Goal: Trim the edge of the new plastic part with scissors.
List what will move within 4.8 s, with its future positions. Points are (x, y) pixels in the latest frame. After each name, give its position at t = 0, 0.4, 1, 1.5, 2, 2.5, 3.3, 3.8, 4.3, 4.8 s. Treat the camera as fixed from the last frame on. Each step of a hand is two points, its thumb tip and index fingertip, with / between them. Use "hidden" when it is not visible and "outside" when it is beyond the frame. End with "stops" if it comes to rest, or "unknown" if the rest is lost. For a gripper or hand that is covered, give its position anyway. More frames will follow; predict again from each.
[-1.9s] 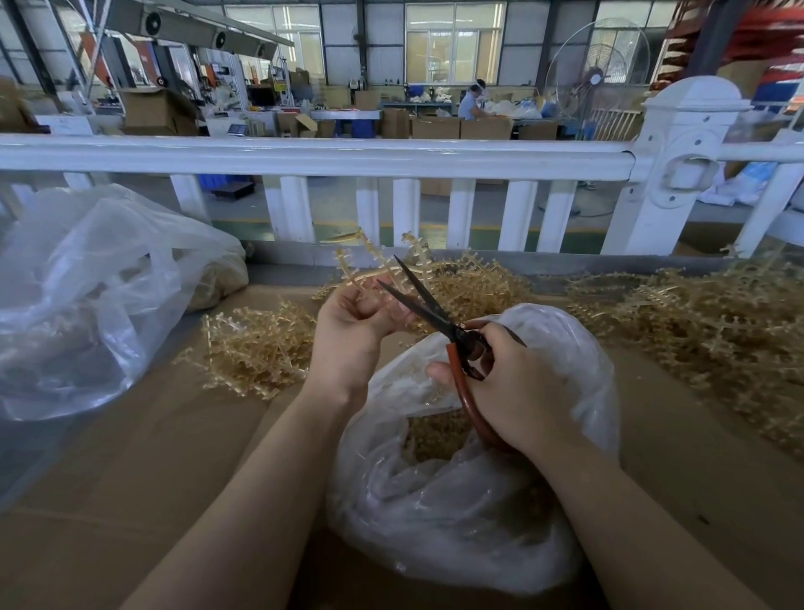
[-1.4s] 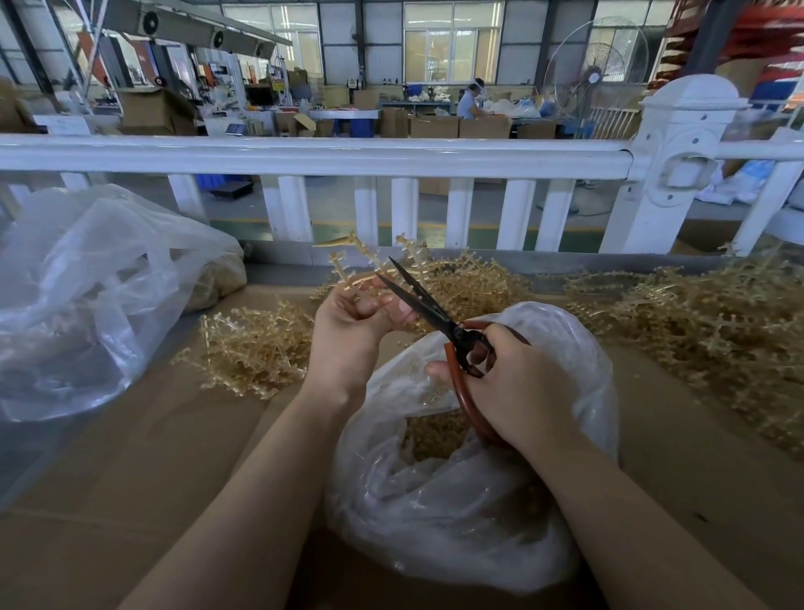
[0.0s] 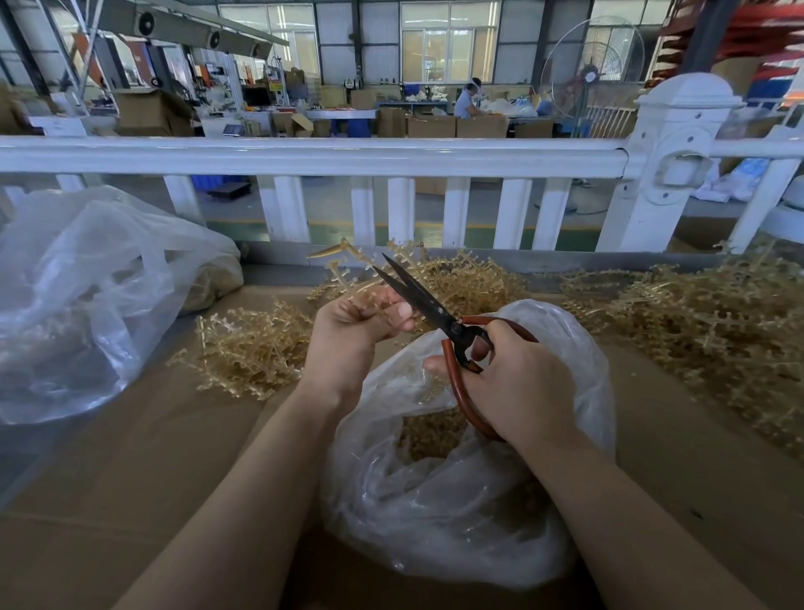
gold plastic sprig: (371, 277) (372, 279) (370, 286) (368, 282) (366, 284) (363, 286) (364, 281) (375, 295) (379, 295) (386, 290)
left hand: (410, 311)/(412, 305) (409, 316)/(412, 310) (407, 317)/(412, 315) (384, 291)/(395, 297) (390, 310)/(396, 298) (392, 311)/(391, 301) (395, 305)/(387, 297) (409, 324)/(409, 316) (413, 326)/(409, 317) (397, 299)/(405, 305)
right hand: (427, 355)/(469, 352) (427, 355)/(473, 350) (428, 360)/(467, 355) (430, 358)/(471, 359) (426, 359)/(466, 348) (423, 362)/(481, 365) (426, 362)/(486, 374) (427, 360)/(468, 358) (425, 362)/(461, 354) (430, 358)/(461, 352)

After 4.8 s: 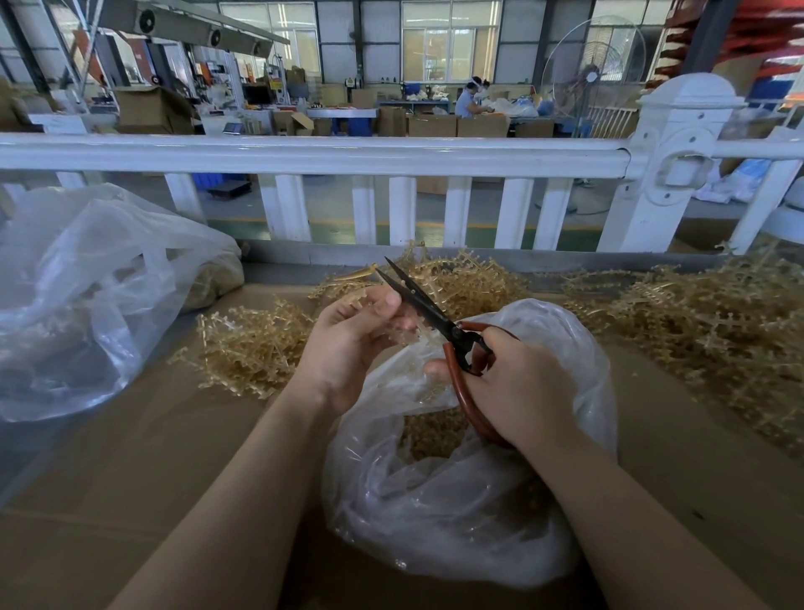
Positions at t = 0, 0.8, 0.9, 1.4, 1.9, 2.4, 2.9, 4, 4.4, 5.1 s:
red-handled scissors: (457, 337) (457, 336) (456, 336) (458, 335) (467, 330) (500, 310) (491, 312) (459, 331) (455, 337) (454, 338)
gold plastic sprig: (388, 289) (394, 287) (393, 288) (392, 286) (383, 293) (429, 318) (437, 330) (412, 318) stops
left hand: (399, 298)/(407, 304) (402, 299)/(413, 303) (402, 298)/(412, 302) (402, 292)/(414, 301) (387, 294)/(394, 304) (414, 307)/(418, 314) (420, 301)/(419, 308) (409, 304)/(410, 302) (405, 307)/(413, 294) (400, 308)/(405, 294)
right hand: (432, 357)/(462, 352) (431, 357)/(460, 346) (430, 357)/(461, 350) (429, 358)/(464, 360) (443, 347)/(456, 340) (467, 319)/(467, 340) (459, 330)/(459, 338) (434, 352)/(460, 345) (426, 358)/(446, 339) (432, 359)/(444, 339)

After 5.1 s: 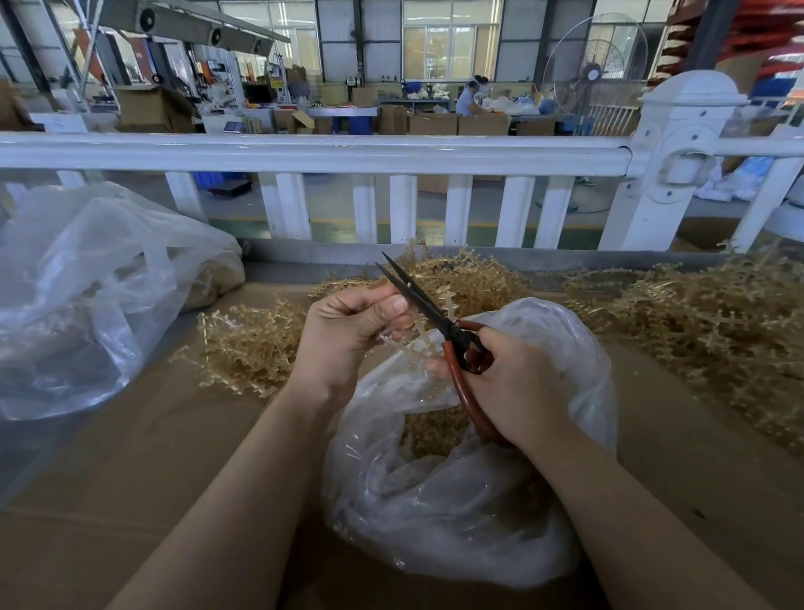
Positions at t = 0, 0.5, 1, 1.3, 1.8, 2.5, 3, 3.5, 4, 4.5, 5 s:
red-handled scissors: (456, 336) (455, 333) (489, 309) (515, 298) (523, 292) (486, 310) (456, 335) stops
gold plastic sprig: (415, 319) (414, 319) (433, 330) (447, 320) (444, 313) (412, 290) (393, 271) (391, 269) (401, 279) (398, 280) (407, 277)
left hand: (402, 306)/(407, 292) (400, 305)/(403, 297) (413, 303)/(421, 302) (401, 284)/(430, 306) (441, 334)/(447, 332) (409, 310)/(408, 292) (402, 313)/(406, 298) (404, 306)/(405, 293) (404, 310)/(409, 306) (403, 310)/(406, 303) (405, 312)/(409, 311)
right hand: (434, 357)/(446, 338) (434, 356)/(446, 348) (456, 332)/(461, 347) (475, 318)/(475, 330) (482, 312)/(482, 325) (449, 325)/(469, 326) (427, 357)/(461, 343) (429, 355)/(454, 337) (431, 355)/(461, 340) stops

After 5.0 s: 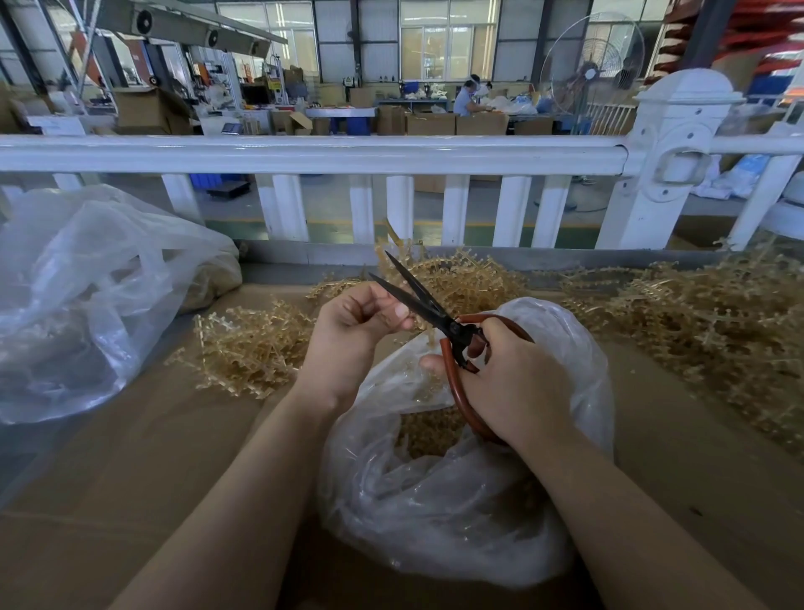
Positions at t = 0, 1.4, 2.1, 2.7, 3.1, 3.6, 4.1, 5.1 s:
red-handled scissors: (456, 332) (465, 320) (473, 313) (470, 319) (459, 330) stops
gold plastic sprig: (402, 277) (412, 296) (437, 315) (424, 303) (423, 295) (428, 295) (426, 293) (432, 303)
left hand: (401, 312)/(404, 312) (423, 325)/(424, 320) (440, 324)/(436, 329) (412, 310)/(415, 312) (408, 305)/(414, 314) (397, 308)/(400, 298) (405, 312)/(400, 310) (420, 332)/(425, 325)
right hand: (427, 354)/(462, 343) (443, 335)/(451, 345) (443, 340)/(449, 341) (439, 335)/(460, 338) (428, 353)/(466, 338) (425, 358)/(469, 344) stops

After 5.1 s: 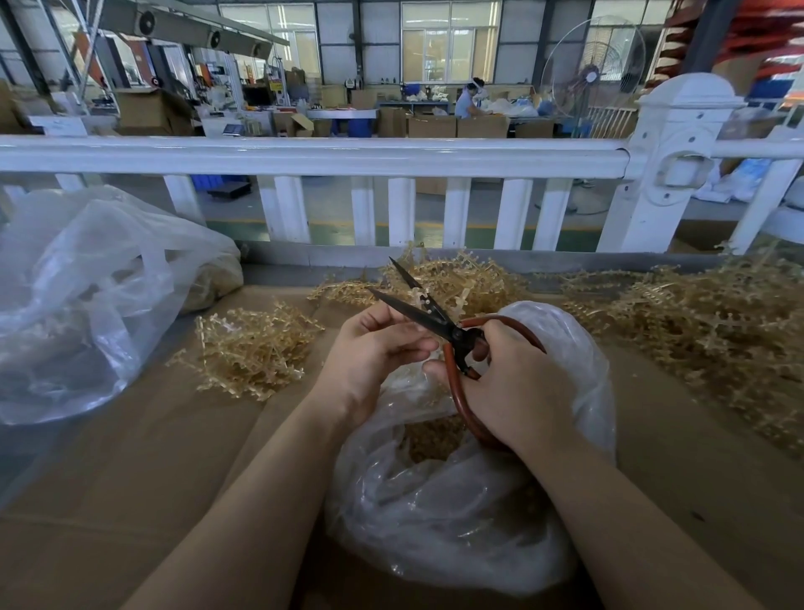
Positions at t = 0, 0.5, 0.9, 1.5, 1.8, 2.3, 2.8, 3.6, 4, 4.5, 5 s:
red-handled scissors: (459, 337) (456, 339) (464, 327) (497, 304) (472, 321) (457, 338) stops
gold plastic sprig: (433, 307) (433, 308) (387, 287) (430, 309) (411, 287) (395, 285) stops
left hand: (421, 335)/(426, 328) (420, 333)/(424, 328) (387, 306)/(387, 304) (448, 345)/(445, 335) (423, 319)/(416, 317) (397, 315)/(381, 290) (401, 315)/(382, 289) (397, 310)/(378, 290) stops
right hand: (425, 362)/(471, 356) (426, 360)/(466, 351) (439, 340)/(462, 352) (462, 323)/(468, 348) (446, 332)/(463, 352) (429, 355)/(465, 341) (426, 355)/(477, 358) (424, 355)/(476, 355) (428, 360)/(466, 352) (427, 355)/(483, 366) (422, 353)/(482, 359)

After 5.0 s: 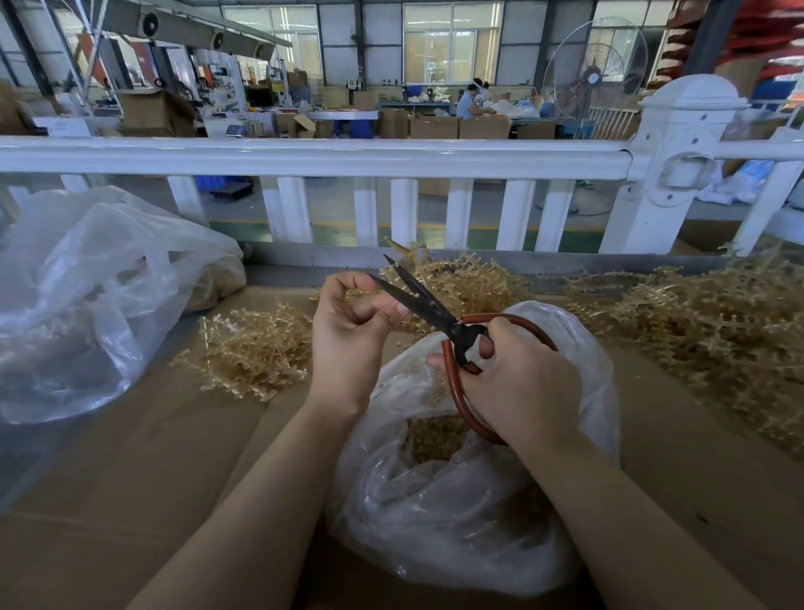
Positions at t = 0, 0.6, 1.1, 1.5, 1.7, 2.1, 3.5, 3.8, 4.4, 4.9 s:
red-handled scissors: (460, 335) (460, 336) (482, 315) (498, 306) (498, 305) (505, 304) (459, 335) stops
gold plastic sprig: (400, 282) (402, 282) (421, 305) (440, 310) (444, 318) (450, 312) (410, 300) (409, 304) (408, 309) (408, 310)
left hand: (404, 307)/(375, 290) (407, 305)/(379, 287) (419, 318)/(398, 294) (443, 341)/(431, 330) (435, 324)/(432, 315) (424, 310)/(425, 315) (407, 313)/(408, 301) (407, 313)/(405, 312) (408, 312)/(409, 314) (407, 316)/(413, 313)
right hand: (426, 353)/(486, 360) (431, 355)/(474, 358) (457, 327)/(467, 348) (465, 328)/(464, 339) (467, 327)/(465, 343) (474, 320)/(474, 341) (424, 359)/(465, 348) stops

